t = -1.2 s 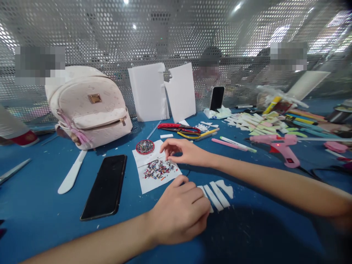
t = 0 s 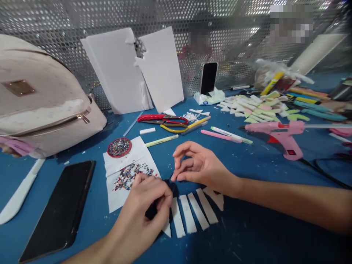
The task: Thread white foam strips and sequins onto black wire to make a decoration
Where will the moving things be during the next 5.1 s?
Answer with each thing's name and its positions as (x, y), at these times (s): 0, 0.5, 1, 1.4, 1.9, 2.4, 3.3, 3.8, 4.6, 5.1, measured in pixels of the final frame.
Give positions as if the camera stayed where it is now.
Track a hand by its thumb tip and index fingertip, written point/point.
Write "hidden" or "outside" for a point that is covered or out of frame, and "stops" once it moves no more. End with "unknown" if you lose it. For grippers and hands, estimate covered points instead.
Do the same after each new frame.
right hand: (177, 179)/(176, 156) (177, 186)/(175, 161) (177, 187)/(175, 164) (176, 186)/(175, 163) (177, 188)/(175, 166) stops

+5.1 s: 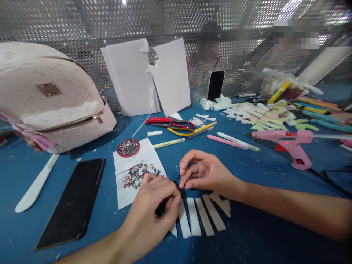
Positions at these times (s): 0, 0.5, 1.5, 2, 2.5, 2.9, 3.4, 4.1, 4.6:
thin black wire: (178, 179) (178, 179) (179, 183) (178, 181) (178, 181) (178, 185) (183, 196) (258, 200) (289, 188)
left hand: (175, 192)/(174, 209) (175, 193)/(174, 210) (176, 194)/(174, 209) (176, 193)/(174, 208) (175, 195)/(175, 208) (175, 192)/(175, 207) (179, 191)/(179, 203) (179, 206)/(184, 198) (186, 208)/(187, 207)
right hand: (186, 191)/(185, 169) (186, 191)/(185, 169) (186, 195)/(183, 174) (184, 185)/(185, 172) (185, 187)/(185, 173) (183, 183)/(182, 172) (185, 194)/(181, 187) (275, 162)/(258, 158) (316, 151)/(292, 146)

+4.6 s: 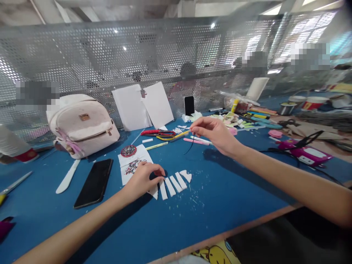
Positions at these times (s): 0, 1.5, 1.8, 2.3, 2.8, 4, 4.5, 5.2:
thin black wire: (191, 145) (195, 152) (190, 154) (181, 154) (181, 155) (161, 162) stops
left hand: (164, 177)/(165, 177) (154, 181)/(170, 186) (158, 178)/(171, 182) (166, 178)/(168, 179) (171, 177)/(169, 179) (158, 162)/(158, 158) stops
right hand: (191, 129)/(191, 130) (189, 137)/(189, 139) (183, 142)/(184, 144) (178, 145)/(179, 146) (181, 147)/(181, 146) (163, 160)/(160, 157) stops

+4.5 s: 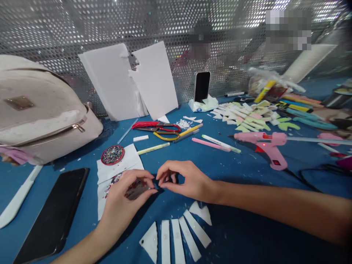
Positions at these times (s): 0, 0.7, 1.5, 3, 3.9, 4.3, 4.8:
thin black wire: (157, 186) (158, 185) (158, 186) (158, 188) (163, 196) stops
left hand: (154, 187)/(152, 181) (155, 188)/(154, 182) (156, 188)/(154, 185) (157, 189)/(155, 189) (159, 197)/(159, 204) (155, 192)/(156, 199) (157, 195)/(157, 201)
right hand: (163, 187)/(157, 180) (163, 187)/(156, 180) (163, 188)/(157, 181) (164, 190)/(157, 185) (166, 192)/(158, 194) (162, 194)/(159, 197) (160, 192)/(160, 192)

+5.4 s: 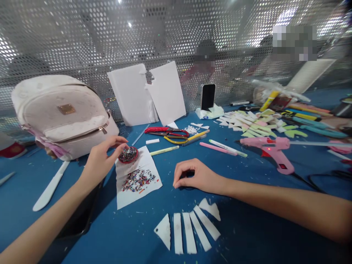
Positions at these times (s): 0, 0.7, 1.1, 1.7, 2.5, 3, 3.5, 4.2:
left hand: (125, 145)/(127, 144) (126, 151)/(131, 148) (124, 152)/(129, 147) (128, 155)/(133, 149) (130, 152)/(134, 150) (127, 151)/(132, 147) (128, 156)/(133, 149) (128, 157)/(135, 150)

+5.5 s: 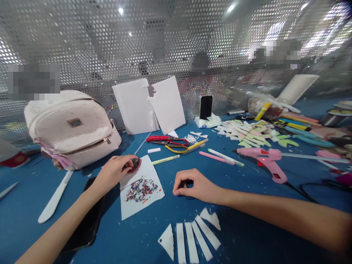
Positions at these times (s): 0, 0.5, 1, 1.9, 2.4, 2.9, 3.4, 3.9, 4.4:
thin black wire: (188, 198) (188, 198) (188, 199) (189, 199) (189, 199) (189, 199) (189, 200) (176, 198) (177, 204)
left hand: (130, 167)/(138, 160) (130, 167)/(137, 159) (127, 163)/(132, 154) (127, 162)/(134, 153) (126, 162)/(134, 153) (127, 161)/(131, 150) (135, 161)/(134, 150) (166, 196)/(162, 180) (168, 208)/(169, 189)
right hand: (174, 194)/(174, 194) (173, 193)/(174, 194) (174, 194)/(175, 195) (174, 194)/(175, 194) (174, 194)/(175, 194) (174, 194)/(175, 194) (173, 193)/(175, 193) (180, 195)/(180, 195) (180, 205)/(180, 205)

